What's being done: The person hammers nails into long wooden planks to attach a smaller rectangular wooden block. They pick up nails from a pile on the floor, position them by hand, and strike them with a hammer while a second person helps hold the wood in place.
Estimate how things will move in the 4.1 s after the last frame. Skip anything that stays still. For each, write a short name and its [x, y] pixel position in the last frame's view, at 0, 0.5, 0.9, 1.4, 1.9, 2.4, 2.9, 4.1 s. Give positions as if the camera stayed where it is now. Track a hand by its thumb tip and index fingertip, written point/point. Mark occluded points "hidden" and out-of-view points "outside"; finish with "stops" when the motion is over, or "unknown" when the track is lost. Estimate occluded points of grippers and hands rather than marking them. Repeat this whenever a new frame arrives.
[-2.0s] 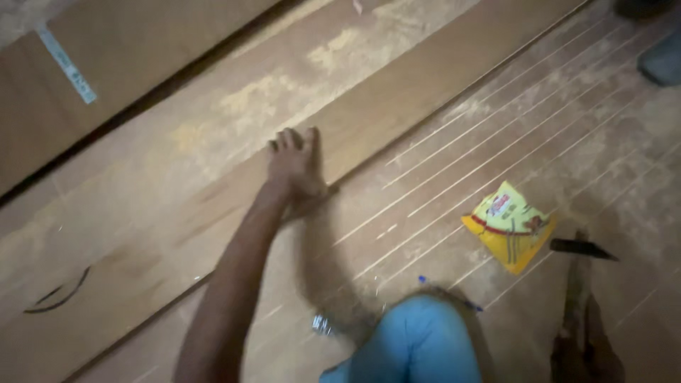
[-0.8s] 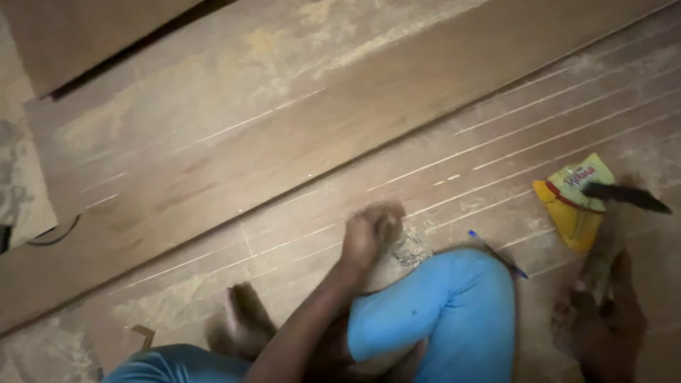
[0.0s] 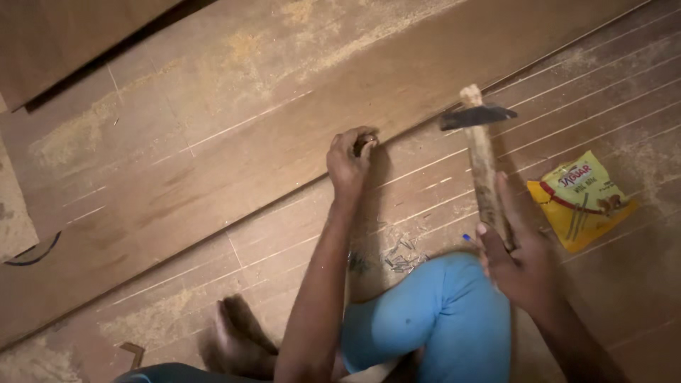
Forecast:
wooden-handled hammer: [484, 165] [488, 164] [456, 158] [416, 162] [413, 159] [451, 156] [465, 167] [453, 161]
left hand: [372, 142]/[372, 130] [376, 171]/[382, 170] [373, 147]/[370, 135] [374, 146]/[358, 122] [372, 146]/[358, 121] [368, 159]/[353, 122] [370, 164]/[368, 152] [382, 144]/[384, 138]
right hand: [482, 231]/[505, 179] [485, 225]/[507, 171] [461, 219]/[473, 167] [439, 205]/[426, 162] [436, 204]/[423, 162] [461, 208]/[465, 162] [468, 224]/[481, 177] [456, 218]/[470, 171]

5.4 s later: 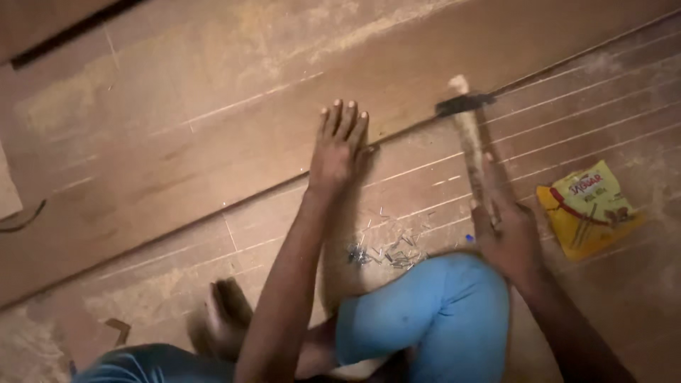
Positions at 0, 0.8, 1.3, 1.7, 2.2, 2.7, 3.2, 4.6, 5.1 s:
wooden-handled hammer: [473, 151] [449, 146] [421, 140] [413, 149] [409, 153] [443, 146] [442, 141] [603, 232] [609, 236]
left hand: [374, 153]/[365, 115] [366, 147]/[350, 110] [361, 143]/[344, 112] [361, 141]/[341, 113] [364, 140]/[343, 109] [357, 143]/[345, 112] [359, 142]/[345, 114] [428, 248]/[437, 230] [449, 185]/[454, 181]
right hand: [477, 208]/[493, 158] [461, 204]/[470, 153] [435, 198]/[431, 150] [433, 203]/[425, 165] [434, 201]/[432, 154] [442, 203]/[451, 156] [447, 204]/[446, 166] [573, 280]/[621, 239] [578, 283]/[622, 243]

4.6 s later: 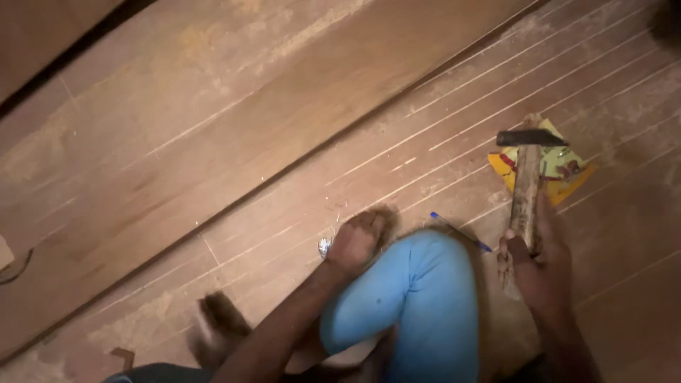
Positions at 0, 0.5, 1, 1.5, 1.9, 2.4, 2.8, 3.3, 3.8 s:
wooden-handled hammer: [526, 191] [538, 193] [529, 176] [490, 112] [457, 96] [465, 91] [461, 92] [458, 102] [534, 130]
left hand: [387, 236]/[392, 218] [397, 176]/[401, 172] [413, 84]/[420, 82] [420, 82]/[428, 68] [419, 83]/[416, 47] [421, 83]/[416, 48] [420, 84]/[414, 45] [421, 83]/[416, 41] [424, 90]/[411, 60]
right hand: [511, 239]/[541, 195] [517, 241]/[545, 198] [501, 228]/[534, 180] [480, 180]/[505, 127] [460, 153]/[467, 102] [466, 152]/[475, 103] [465, 153]/[472, 101] [464, 155]/[466, 111] [515, 181]/[539, 138]

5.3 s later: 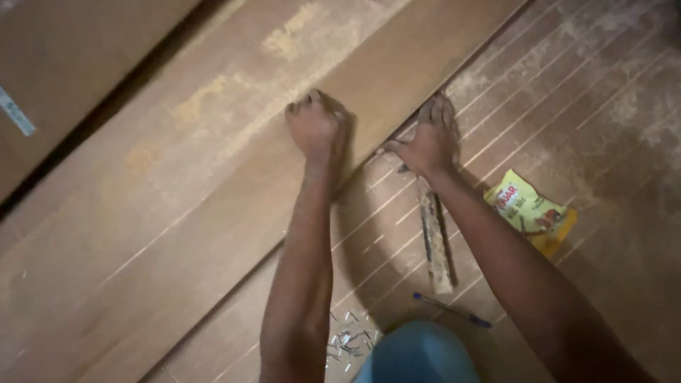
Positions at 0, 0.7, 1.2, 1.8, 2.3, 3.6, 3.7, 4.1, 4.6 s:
wooden-handled hammer: [431, 218] [431, 218] [431, 218] [431, 218] [431, 218] [431, 206] [445, 197] [382, 187] [352, 206]
left hand: [328, 104]/[320, 98] [331, 109]/[317, 97] [335, 106]/[315, 94] [334, 101]/[318, 91] [359, 140]/[339, 97] [350, 175]/[317, 132] [350, 176]/[311, 134] stops
right hand: [383, 147]/[433, 92] [390, 142]/[393, 94] [395, 133]/[388, 96] [395, 136]/[394, 103] [402, 134]/[397, 102] [435, 182]/[438, 182] [444, 187]/[439, 198] [412, 216]/[409, 205] [397, 233]/[394, 183]

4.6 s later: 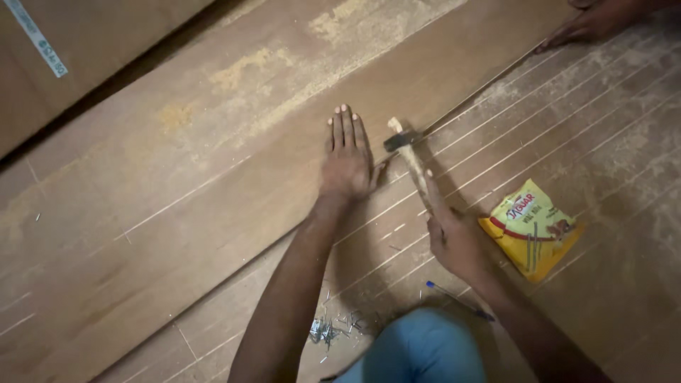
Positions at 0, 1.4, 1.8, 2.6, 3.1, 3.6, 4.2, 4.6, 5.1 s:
wooden-handled hammer: [419, 179] [441, 161] [433, 169] [434, 162] [529, 160] [451, 159] [539, 308] [613, 322] [621, 311]
left hand: [386, 159]/[352, 114] [387, 172]/[376, 117] [381, 167]/[359, 116] [383, 165]/[359, 115] [381, 161]/[358, 110] [382, 162]/[360, 110] [429, 143]/[397, 69] [429, 135]/[413, 62] [383, 170]/[350, 104]
right hand: [431, 219]/[438, 169] [453, 216]/[456, 166] [454, 210]/[447, 163] [451, 208]/[446, 162] [470, 205]/[467, 170] [462, 206]/[464, 160] [531, 312]/[542, 288] [593, 322]/[610, 310] [591, 321]/[609, 313]

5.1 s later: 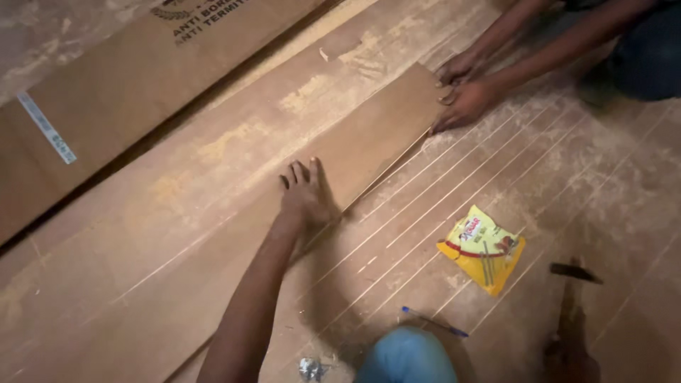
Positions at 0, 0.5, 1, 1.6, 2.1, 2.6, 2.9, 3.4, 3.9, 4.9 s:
wooden-handled hammer: [569, 311] [577, 313] [575, 307] [558, 289] stops
left hand: [343, 205]/[311, 155] [324, 163]/[316, 161] [319, 164]/[308, 162] [324, 166]/[309, 150] [351, 117]/[339, 114] [372, 102]/[359, 97] [375, 103]/[361, 94] [374, 106]/[360, 95] [374, 105]/[363, 98] [368, 136]/[357, 109]
right hand: [548, 324]/[562, 315] [553, 326]/[568, 322] [558, 325]/[576, 325] [463, 240]/[467, 230] [394, 162]/[413, 143] [381, 161]/[417, 126] [382, 160]/[416, 126] [382, 160]/[416, 127] [380, 164]/[415, 128] [393, 167]/[395, 138]

